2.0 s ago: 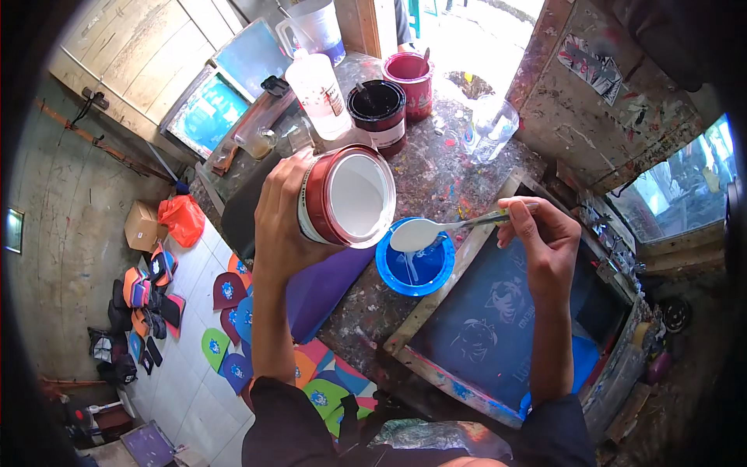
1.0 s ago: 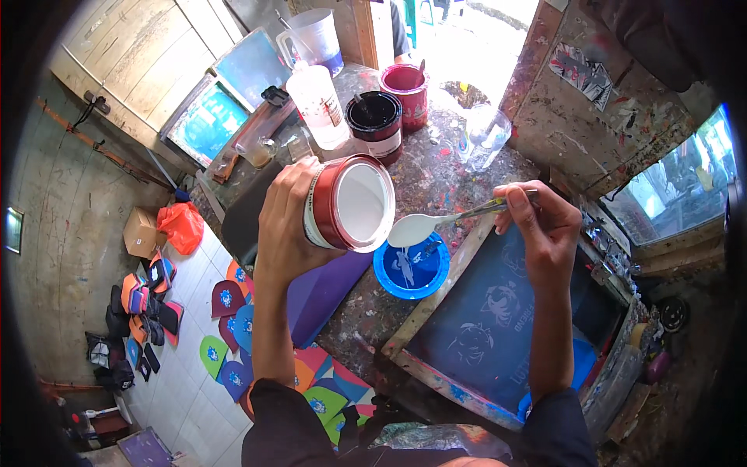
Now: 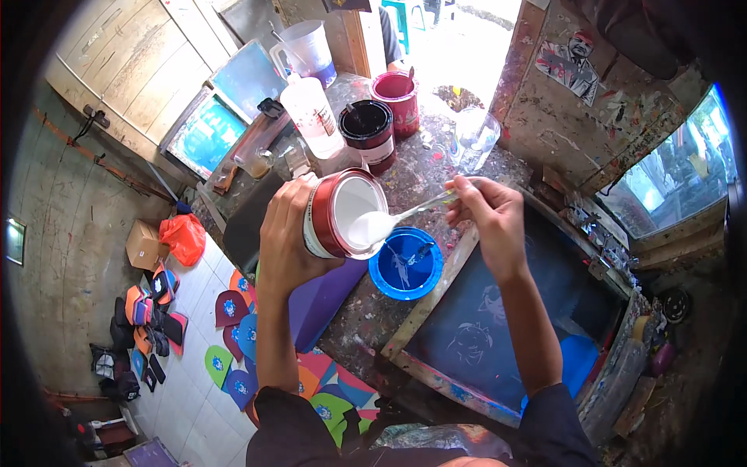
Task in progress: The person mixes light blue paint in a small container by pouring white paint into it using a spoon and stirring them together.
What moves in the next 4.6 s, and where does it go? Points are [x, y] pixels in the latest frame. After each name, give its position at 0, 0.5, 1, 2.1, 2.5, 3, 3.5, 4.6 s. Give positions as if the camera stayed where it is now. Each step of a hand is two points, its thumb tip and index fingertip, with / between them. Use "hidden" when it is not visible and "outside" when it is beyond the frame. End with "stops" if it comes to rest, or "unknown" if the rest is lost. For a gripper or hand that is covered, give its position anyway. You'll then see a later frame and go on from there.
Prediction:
red can of white paint: [344, 214] [337, 214] [338, 214] [347, 214] [337, 191] [428, 165] [421, 178] [422, 176]
metal spoon coated in white paint: [400, 216] [429, 229] [435, 228] [359, 203] [341, 150] [426, 148] [413, 165] [412, 164]
spoon coated in blue paint: [421, 251] [421, 251] [421, 251] [421, 251] [421, 251] [418, 258] [402, 256] [404, 253]
left hand: [345, 249]/[315, 182] [335, 247]/[307, 179] [339, 248]/[308, 179] [345, 257]/[340, 177] [354, 232]/[336, 154] [441, 198]/[411, 141] [414, 208]/[392, 161] [425, 301]/[386, 245]
right hand: [459, 181]/[445, 188] [479, 195]/[467, 193] [488, 192]/[476, 190] [345, 184]/[362, 170] [371, 122]/[381, 109] [428, 250]/[437, 243] [401, 256]/[404, 245] [415, 251]/[414, 245]

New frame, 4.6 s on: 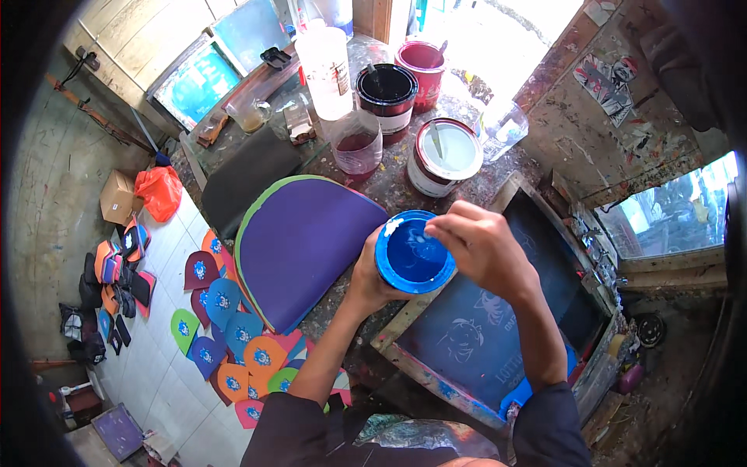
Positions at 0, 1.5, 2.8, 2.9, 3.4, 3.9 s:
spoon coated in blue paint: [421, 241] [428, 249] [423, 258] [423, 239] [421, 264] [422, 242]
right hand: [431, 239]/[429, 232] [431, 241]/[430, 234] [428, 250]/[423, 243] [432, 242]/[429, 234] [425, 253]/[419, 245] [428, 254]/[423, 249]

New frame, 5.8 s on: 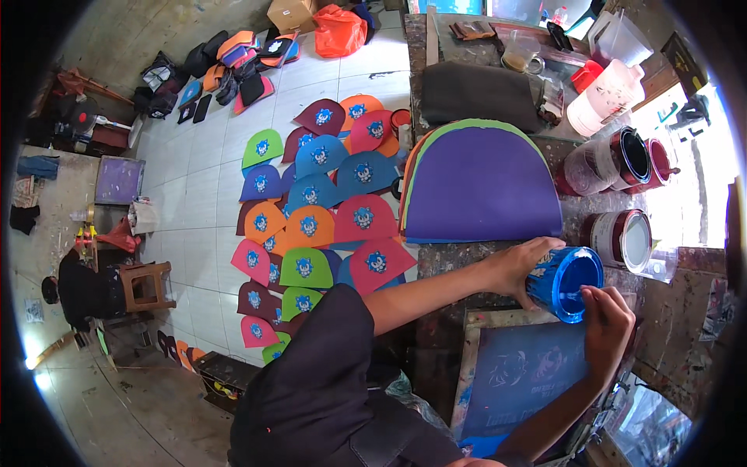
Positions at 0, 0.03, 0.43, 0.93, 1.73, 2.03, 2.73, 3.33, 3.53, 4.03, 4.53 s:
small blue paint container: [566, 284] [566, 284] [567, 284] [562, 282] [555, 278] [554, 278] [553, 276] stops
spoon coated in blue paint: [573, 297] [577, 291] [582, 290] [578, 290] [583, 280] [588, 281] [584, 287] [588, 275] [587, 277] [586, 282] [572, 294]

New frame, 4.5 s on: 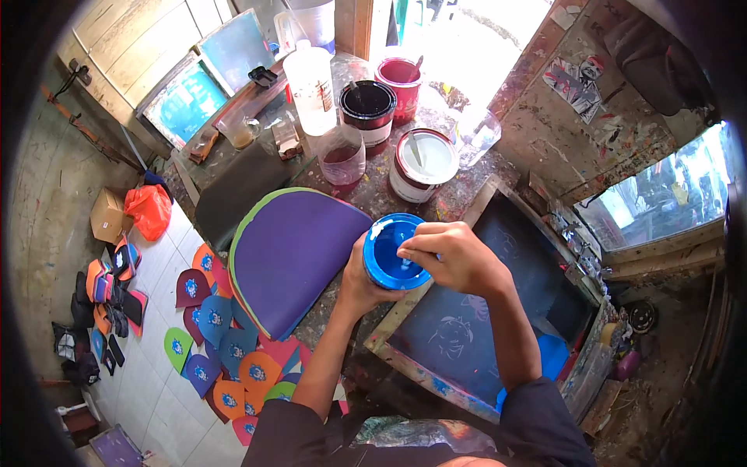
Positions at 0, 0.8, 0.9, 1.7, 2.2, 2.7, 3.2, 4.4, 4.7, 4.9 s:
small blue paint container: [399, 252] [401, 253] [404, 253] [404, 255] [406, 255] [404, 260] [407, 263] [389, 274] [375, 276] [373, 273]
spoon coated in blue paint: [406, 262] [407, 257] [397, 242] [410, 241] [433, 239] [438, 241] [437, 247] [410, 231] [409, 239] [408, 244]
left hand: [407, 290]/[375, 230] [407, 290]/[377, 230] [407, 291]/[378, 231] [409, 292]/[376, 231] [412, 290]/[378, 230] [412, 293]/[376, 232] [412, 294]/[376, 233] [395, 290]/[369, 245] [388, 293]/[368, 252] [389, 292]/[370, 252]
right hand: [414, 249]/[410, 243] [408, 245]/[403, 240] [412, 235]/[407, 230] [419, 238]/[417, 233] [472, 211]/[464, 213] [486, 203]/[474, 212] [484, 205]/[471, 215] [415, 248]/[416, 237] [411, 255]/[415, 244] [408, 253]/[412, 244]

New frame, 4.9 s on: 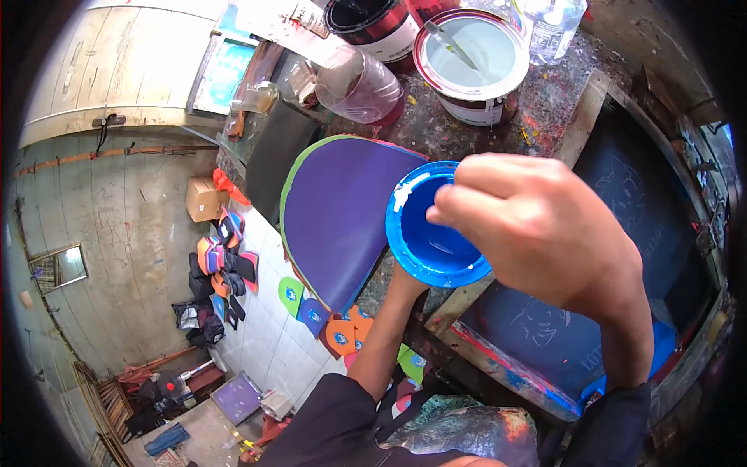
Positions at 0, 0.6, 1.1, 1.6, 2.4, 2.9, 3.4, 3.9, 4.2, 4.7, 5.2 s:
small blue paint container: [445, 224] [452, 214] [455, 211] [458, 212] [452, 212] [455, 214] [454, 212] [461, 228] [465, 238] [458, 237] [449, 229]
spoon coated in blue paint: [458, 212] [463, 223] [466, 210] [466, 191] [475, 201] [474, 207] [478, 210] [512, 197] [527, 215] [524, 230] [510, 222]
left hand: [466, 249]/[439, 196] [488, 249]/[434, 174] [491, 245]/[435, 169] [492, 246]/[436, 168] [489, 246]/[429, 170] [488, 247]/[429, 171] [489, 247]/[432, 170] [481, 248]/[434, 184] [466, 240]/[438, 190] [444, 220]/[431, 188] [465, 246]/[426, 188]
right hand: [441, 236]/[446, 223] [451, 229]/[454, 219] [458, 206]/[457, 193] [463, 192]/[460, 183] [472, 207]/[467, 195] [478, 194]/[479, 185] [479, 208]/[482, 200] [568, 120]/[553, 130] [593, 115]/[575, 125] [621, 133]/[595, 126] [585, 117]/[568, 112]

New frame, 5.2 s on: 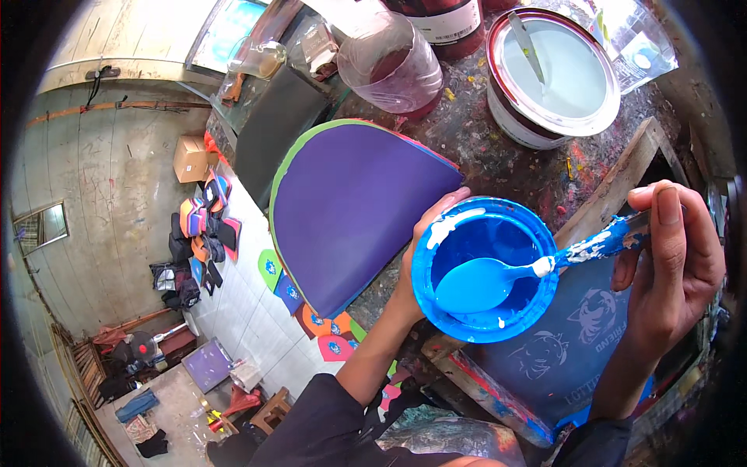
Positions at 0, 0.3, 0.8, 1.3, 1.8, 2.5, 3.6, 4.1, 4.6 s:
red can of white paint: [551, 79] [551, 79] [551, 79] [551, 79] [551, 79] outside [335, 218] [371, 215] [386, 203]
metal spoon coated in white paint: [528, 49] [528, 49] [528, 49] [528, 49] [528, 49] outside hidden [383, 442] [542, 237]
spoon coated in blue paint: [544, 266] [539, 259] [553, 252] [507, 253] [519, 237] stops
left hand: [481, 272]/[452, 200] [488, 276]/[455, 201] [476, 257]/[454, 200] [472, 263]/[452, 204] [487, 320]/[413, 194] [420, 260]/[265, 107] [425, 258]/[193, 165] [426, 241]/[211, 172] [427, 218]/[210, 176]
right hand: [666, 197]/[644, 177] [658, 193]/[635, 173] [671, 200]/[648, 174] [533, 272]/[545, 247] [510, 98]/outside unknown

